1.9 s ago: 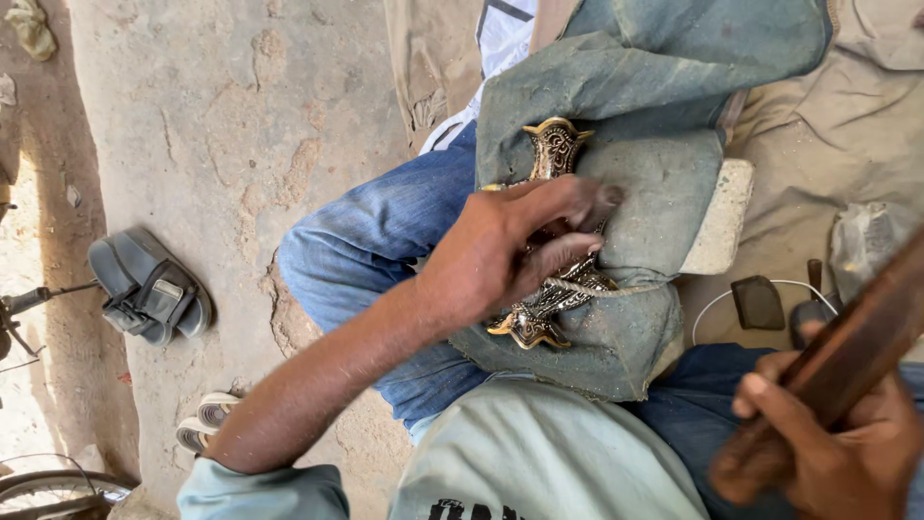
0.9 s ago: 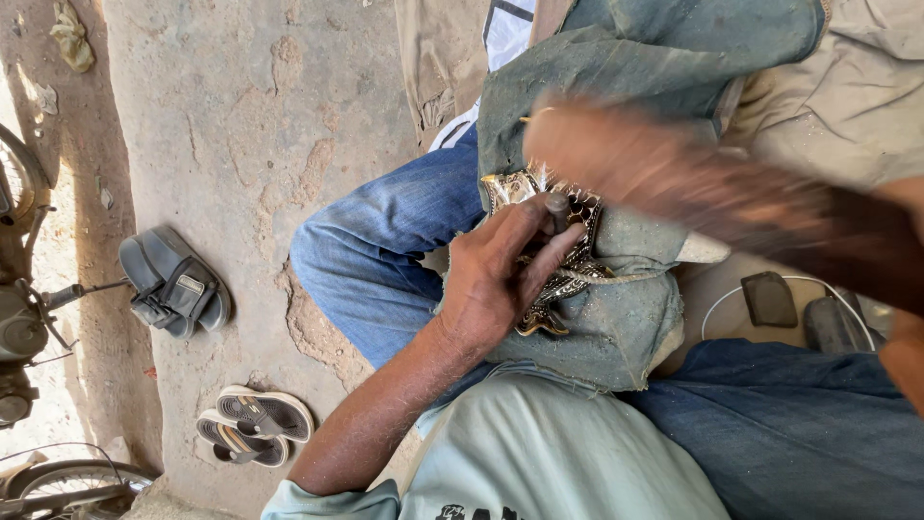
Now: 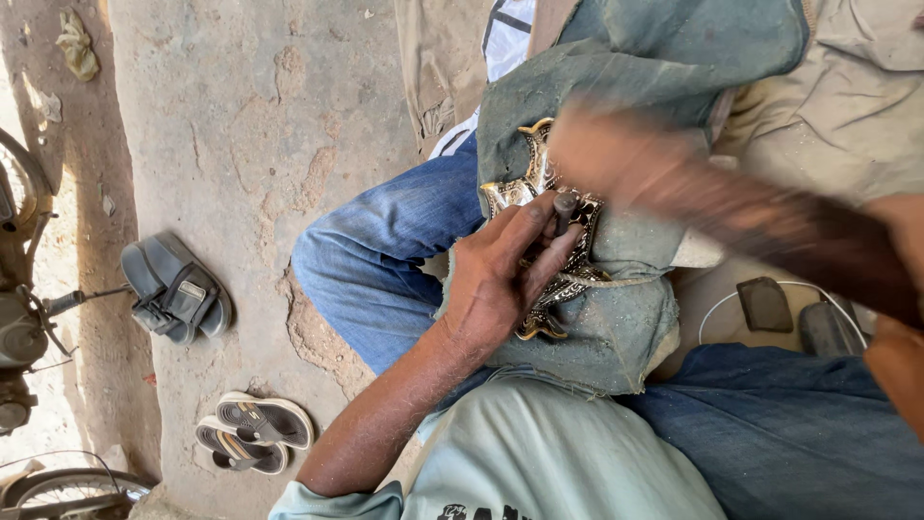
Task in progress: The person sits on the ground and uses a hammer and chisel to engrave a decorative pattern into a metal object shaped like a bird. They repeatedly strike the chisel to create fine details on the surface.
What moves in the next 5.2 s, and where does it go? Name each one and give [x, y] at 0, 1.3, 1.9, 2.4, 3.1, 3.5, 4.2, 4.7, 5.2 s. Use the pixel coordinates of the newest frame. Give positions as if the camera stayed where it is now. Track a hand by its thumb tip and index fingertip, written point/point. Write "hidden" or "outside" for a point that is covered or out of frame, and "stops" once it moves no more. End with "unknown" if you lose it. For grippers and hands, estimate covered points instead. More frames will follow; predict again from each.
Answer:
wooden mallet stick: [758, 214] [781, 205] [866, 346] [823, 272] [797, 278] [795, 286] [890, 282] [911, 371] [818, 320]
small metal chisel: [560, 214] [554, 224] [617, 194] [618, 191] [620, 206] [621, 209] [628, 212] [638, 221] [641, 222]
left hand: [573, 241]/[560, 202] [576, 234]/[571, 191] [607, 229]/[620, 176] [609, 227]/[630, 169] [608, 232]/[632, 179] [607, 235]/[637, 177] [612, 240]/[642, 188] [622, 250]/[646, 198] [623, 244]/[651, 194]
right hand: [839, 342]/[835, 294] [874, 270]/[895, 204] [784, 365]/[820, 317] [783, 386]/[800, 365] [781, 376]/[804, 351] [780, 369]/[810, 336] [778, 380]/[812, 347] [818, 378]/[831, 360] [819, 375]/[834, 363]

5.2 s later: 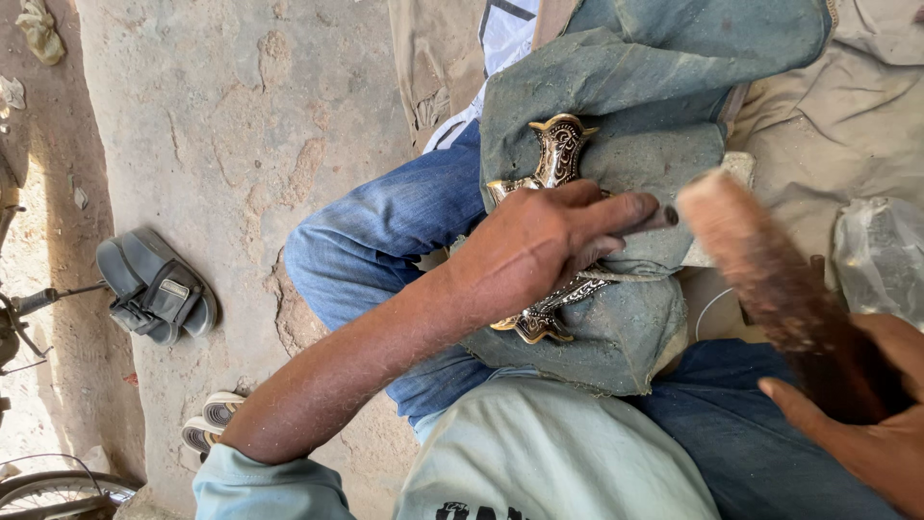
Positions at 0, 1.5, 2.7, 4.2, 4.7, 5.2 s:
wooden mallet stick: [801, 315] [760, 341] [808, 328] [857, 310] [913, 252] [832, 273]
small metal chisel: [642, 224] [657, 223] [663, 210] [664, 163] [650, 154] [650, 161]
left hand: [624, 246]/[653, 196] [624, 248]/[690, 204] [630, 240]/[702, 180] [634, 207]/[669, 137] [628, 198]/[661, 131] [629, 198]/[662, 140]
right hand: [802, 368]/[816, 357] [703, 397]/[735, 364] [725, 384]/[758, 354] [757, 389]/[797, 349] [796, 335]/[821, 315] [786, 330]/[812, 293]

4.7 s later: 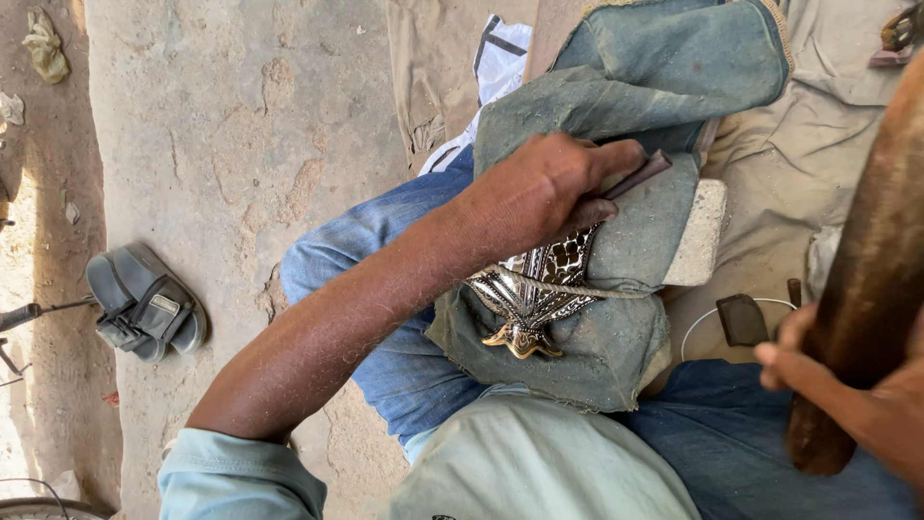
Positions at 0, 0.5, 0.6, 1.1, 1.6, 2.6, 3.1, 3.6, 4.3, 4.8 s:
wooden mallet stick: [873, 274] [802, 294] [803, 279] [848, 263] [782, 306] [854, 297] [879, 253] [797, 283] [859, 287] [861, 297]
small metal chisel: [632, 178] [632, 184] [630, 185] [632, 187] [633, 189] [639, 164] [624, 165] [622, 169] [650, 177] [644, 206]
left hand: [613, 217]/[642, 157] [614, 217]/[642, 165] [617, 216]/[643, 168] [615, 218]/[654, 166] [614, 221]/[666, 164] [621, 204]/[653, 147] [610, 203]/[636, 138] [610, 200]/[636, 136] [629, 217]/[656, 161] [621, 232]/[652, 183]
right hand: [772, 352]/[794, 333] [763, 347]/[786, 313] [763, 351]/[789, 312] [752, 347]/[780, 313] [749, 363]/[776, 325] [764, 362]/[791, 343] [788, 333]/[811, 321] [761, 361]/[778, 337] [757, 362]/[792, 336] [762, 384]/[787, 357]

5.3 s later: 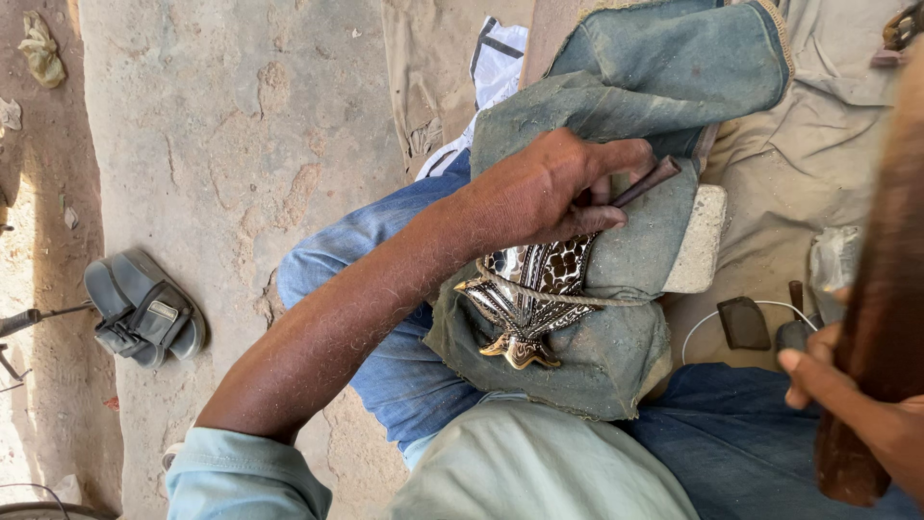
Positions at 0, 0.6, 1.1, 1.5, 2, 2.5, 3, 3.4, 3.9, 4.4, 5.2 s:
wooden mallet stick: [888, 296] [879, 281] [815, 306] [863, 293] [787, 315] [841, 404] [766, 356] [757, 355] [783, 353] [765, 346] [795, 344]
small metal chisel: [641, 186] [644, 188] [646, 196] [647, 202] [647, 202] [660, 227] stops
left hand: [622, 221]/[638, 173] [624, 223]/[652, 167] [623, 226]/[664, 167] [623, 230]/[667, 177] [623, 231]/[675, 172] [632, 253]/[694, 203] [632, 253]/[693, 203] [634, 254]/[696, 207] [639, 253]/[705, 201] [635, 249]/[699, 197] [636, 249]/[699, 191]
right hand: [786, 364]/[812, 378] [778, 371]/[802, 363] [767, 380]/[787, 380] [764, 377]/[782, 373] [761, 380]/[792, 353] [747, 414]/[782, 392] [707, 417]/[737, 375] [697, 408]/[728, 368] [709, 405]/[742, 368] [718, 409]/[750, 377] [727, 407]/[760, 365]

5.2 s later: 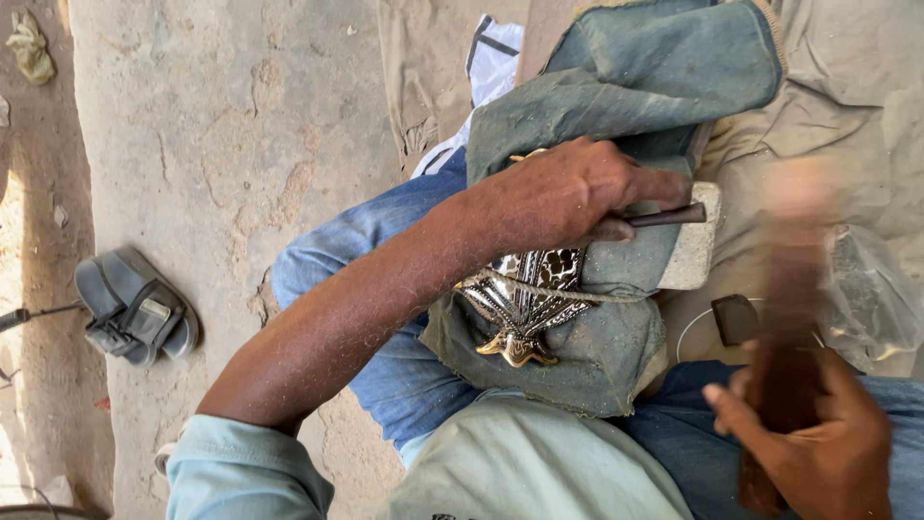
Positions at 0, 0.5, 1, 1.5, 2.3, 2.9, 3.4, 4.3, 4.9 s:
wooden mallet stick: [790, 339] [826, 344] [850, 418] [742, 350] [844, 286] [837, 309] [845, 274] [843, 300] [753, 316]
small metal chisel: [658, 218] [662, 215] [659, 208] [659, 227] [631, 176] [647, 198] [619, 177] [618, 194] [625, 201]
left hand: [633, 243]/[695, 186] [634, 241]/[694, 185] [631, 239]/[686, 173] [632, 250]/[693, 210] [614, 208]/[644, 132] [622, 214]/[661, 171] [599, 210]/[632, 146] [602, 222]/[629, 167] [609, 229]/[648, 179]
right hand: [723, 403]/[755, 360] [728, 403]/[757, 375] [770, 391]/[779, 381] [693, 411]/[722, 383] [761, 360]/[795, 343] [745, 372]/[766, 336] [764, 350]/[790, 346] [763, 379]/[783, 376] [736, 376]/[756, 346]

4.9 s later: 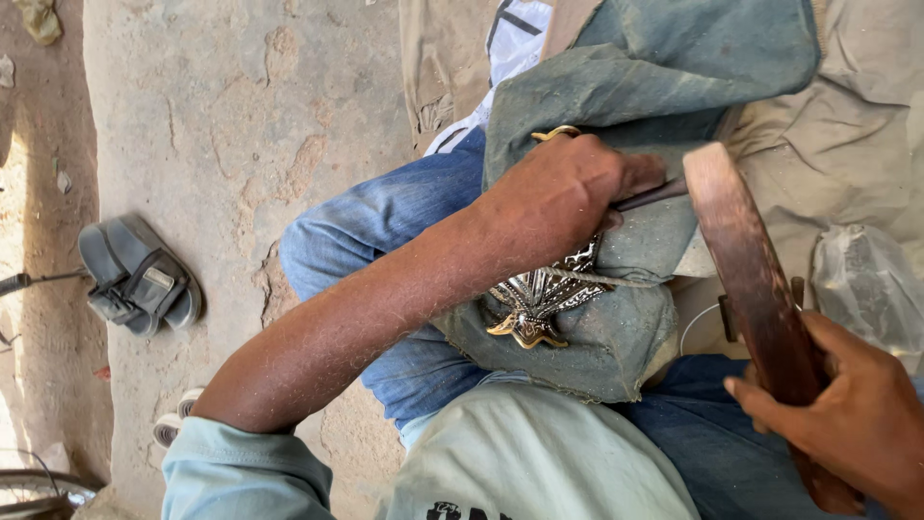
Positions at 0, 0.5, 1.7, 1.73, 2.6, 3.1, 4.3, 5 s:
wooden mallet stick: [765, 318] [865, 405] [685, 292] [681, 297] [706, 287] [743, 262] [878, 208] [913, 423]
small metal chisel: [645, 196] [468, 208] [490, 250] [494, 250] [510, 339] [525, 307] [582, 222] [586, 222]
engraved black and gold metal vase: [547, 246] [547, 246] [571, 232] [573, 231] [576, 226] [577, 221] stops
thin rope loop: [577, 276] [577, 276] [570, 300] [569, 300] [580, 291] [596, 296] [586, 302] [586, 302]
left hand: [626, 224]/[671, 174] [509, 208]/[492, 163] [532, 252]/[504, 224] [532, 257]/[504, 225] [557, 333]/[540, 281] [559, 309]/[535, 284] [595, 254]/[574, 229] [598, 258]/[598, 219]
right hand: [744, 378]/[767, 349] [905, 352]/[910, 346] [645, 367]/[650, 314] [644, 368]/[647, 313] [662, 361]/[662, 279] [675, 332]/[697, 296] [829, 383]/[861, 370] [834, 370]/[864, 372]

